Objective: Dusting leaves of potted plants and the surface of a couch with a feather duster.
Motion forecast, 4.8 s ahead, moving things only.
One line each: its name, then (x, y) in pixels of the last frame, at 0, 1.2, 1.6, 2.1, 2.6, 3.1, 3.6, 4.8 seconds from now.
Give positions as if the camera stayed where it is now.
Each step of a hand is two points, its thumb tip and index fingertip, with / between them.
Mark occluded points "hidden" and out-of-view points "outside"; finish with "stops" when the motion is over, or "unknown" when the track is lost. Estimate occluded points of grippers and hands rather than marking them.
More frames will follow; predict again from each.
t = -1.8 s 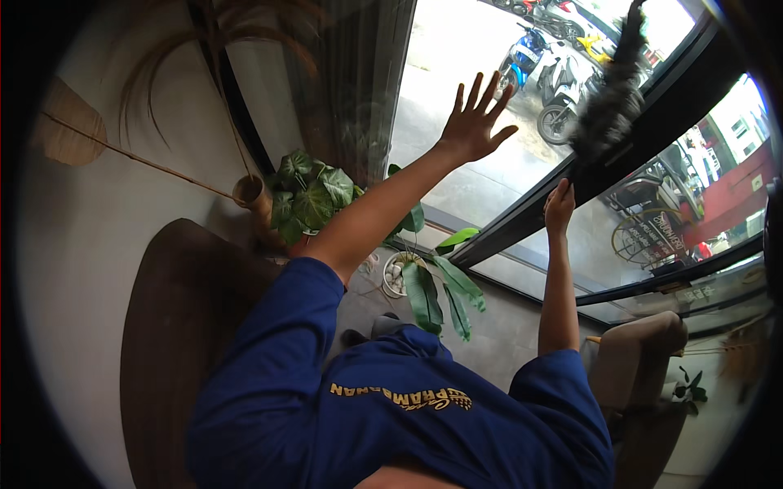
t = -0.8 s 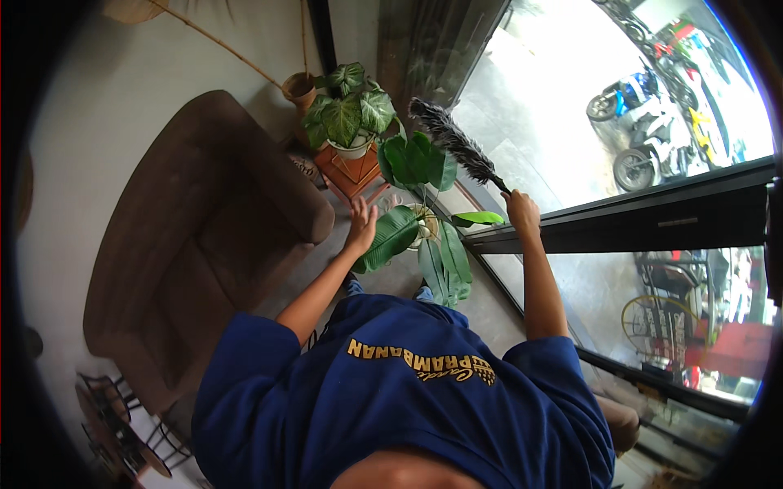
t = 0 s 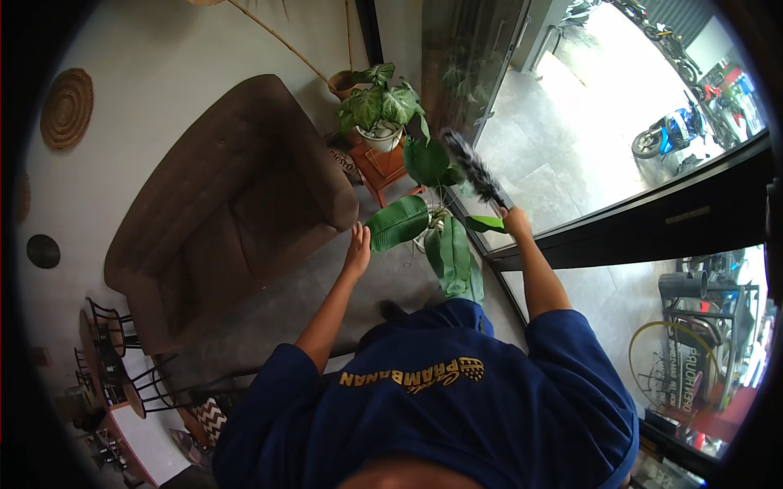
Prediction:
grey and black feather duster: (478, 174) hidden (467, 207) (482, 258) (474, 201) (495, 218) (450, 172) (497, 242)
left hand: (367, 230)/(356, 222) (447, 179)/(432, 169) (453, 184)/(440, 169) (454, 193)/(447, 180) (439, 209)/(433, 194) (399, 240)/(393, 229) (426, 245)/(424, 216) (448, 267)/(446, 266)
right hand: (499, 209)/(507, 215) (425, 132)/(430, 140) (468, 209)/(471, 211) (494, 253)/(497, 257) (499, 212)/(502, 215) (504, 293)/(513, 307) (482, 278)/(488, 288) (524, 264)/(525, 267)

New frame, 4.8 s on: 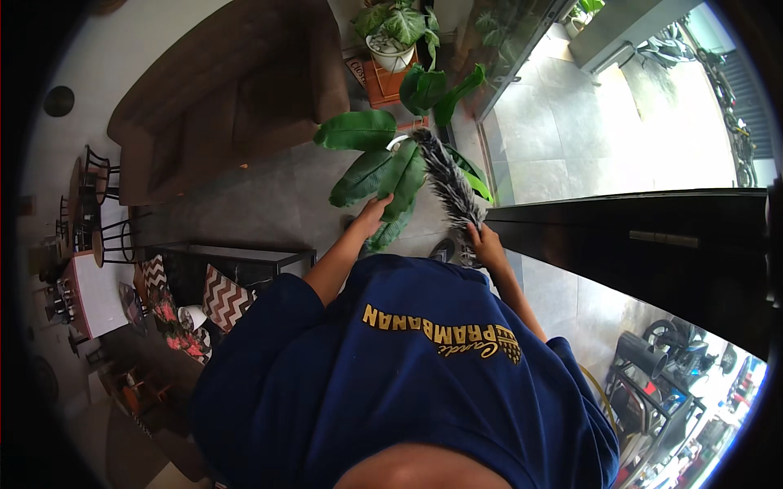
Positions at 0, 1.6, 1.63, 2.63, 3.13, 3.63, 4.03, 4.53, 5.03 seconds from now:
grey and black feather duster: (451, 189) (430, 187) (426, 185) (426, 192) (452, 210) (431, 207) (429, 205) (445, 205) (454, 165)
left hand: (393, 194)/(395, 194) (352, 146)/(387, 147) (352, 146)/(388, 147) (351, 144)/(382, 147) (339, 139)/(372, 142) (347, 142)/(379, 145) (347, 150)/(373, 155) (373, 147)/(382, 154) (370, 140)/(381, 154)
right hand: (470, 224)/(472, 229) (446, 220)/(451, 238) (445, 221)/(448, 239) (444, 232)/(448, 247) (464, 245)/(469, 257) (449, 230)/(452, 240) (454, 234)/(457, 243) (457, 233)/(461, 241) (468, 221)/(463, 230)

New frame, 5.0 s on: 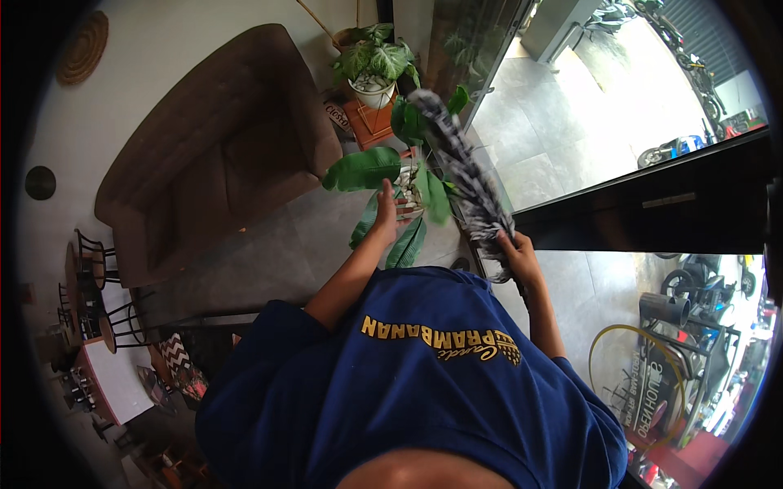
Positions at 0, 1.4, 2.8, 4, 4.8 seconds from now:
grey and black feather duster: (471, 186) (485, 198) (485, 215) stops
left hand: (385, 180)/(393, 190) (420, 191)/(423, 176) (423, 181)/(413, 180) (418, 180)/(417, 181) (418, 178)/(420, 182)
right hand: (497, 234)/(492, 243) (510, 231)/(511, 242) (510, 245)/(514, 255) stops

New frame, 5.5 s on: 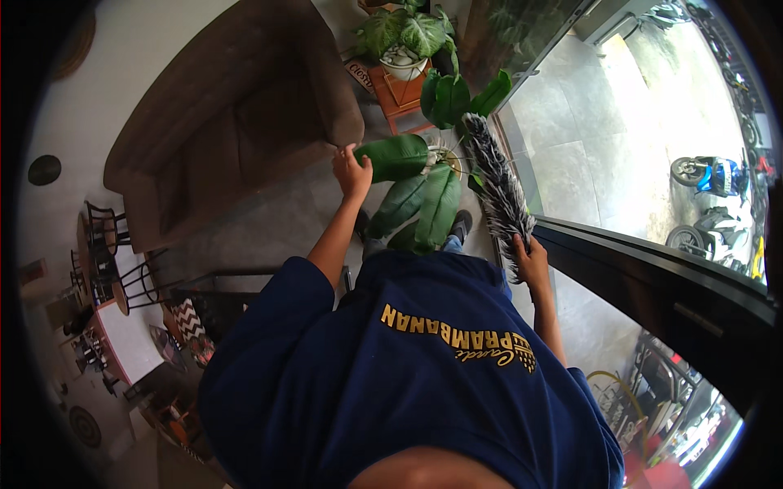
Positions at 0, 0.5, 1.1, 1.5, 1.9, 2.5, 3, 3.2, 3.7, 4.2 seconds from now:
grey and black feather duster: (502, 193) (452, 227) (406, 196) (385, 188) (370, 164) (404, 169) (401, 144) (405, 149) (397, 143) (380, 143)
left hand: (367, 154)/(357, 145) (360, 169)/(361, 166) (359, 161)/(354, 151) (358, 145)/(358, 136) (357, 127)/(362, 127) (364, 119)/(372, 118) stops
right hand: (516, 236)/(518, 244) (444, 272)/(450, 273) (411, 255)/(418, 258) (396, 249)/(405, 251) (372, 229)/(380, 234) (378, 204)/(384, 210) (380, 196)/(382, 203) (380, 193)/(379, 203) (377, 191)/(377, 202) (370, 193)/(375, 203)

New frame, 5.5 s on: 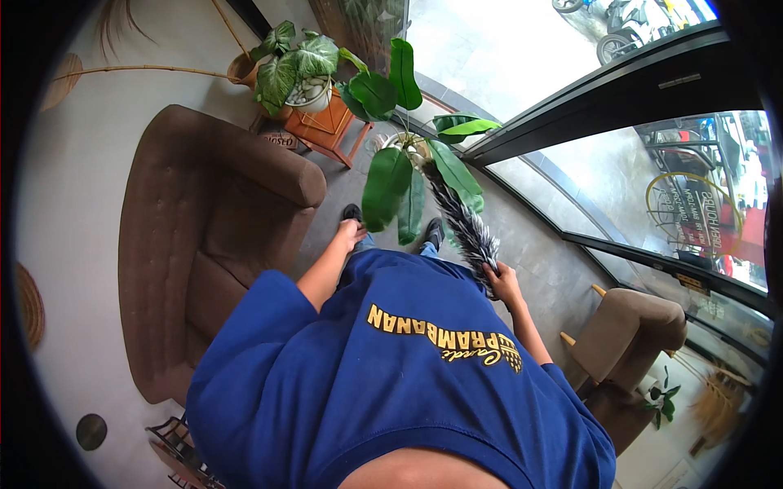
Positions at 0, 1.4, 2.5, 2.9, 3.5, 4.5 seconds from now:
grey and black feather duster: (466, 225) (479, 208) (435, 217) (436, 210) (512, 208) (494, 201)
left hand: (360, 222)/(363, 221) (384, 213)/(384, 209) (388, 217)/(387, 215) (387, 218)/(388, 214) (387, 227)/(387, 225) (437, 215)/(436, 216)
right hand: (485, 264)/(490, 269) (488, 228)/(494, 232) (475, 231)/(482, 236) (472, 228)/(480, 232) (519, 236)/(524, 242) (520, 219)/(522, 216)

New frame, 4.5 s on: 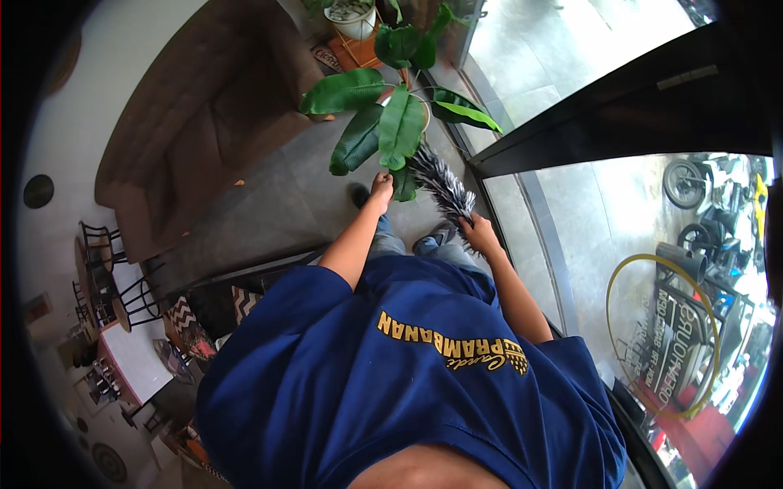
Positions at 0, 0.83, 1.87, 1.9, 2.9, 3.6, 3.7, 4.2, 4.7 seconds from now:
grey and black feather duster: (445, 188) (420, 189) (461, 154) (460, 154) (476, 155) (456, 148) (468, 149) (488, 147) (483, 151)
left hand: (392, 175)/(392, 176) (378, 165)/(382, 165) (359, 158)/(364, 159) (356, 153)/(360, 155) (447, 110)/(453, 107) (465, 102)/(459, 105) (464, 102)/(456, 105) (463, 94)/(454, 101) (469, 85)/(462, 98)
right hand: (460, 220)/(467, 222) (446, 213)/(453, 223) (481, 177)/(489, 184) (483, 180)/(490, 186) (469, 188)/(474, 200) (457, 188)/(463, 199) (463, 187)/(468, 199) (474, 195)/(478, 203) (481, 199)/(484, 207)

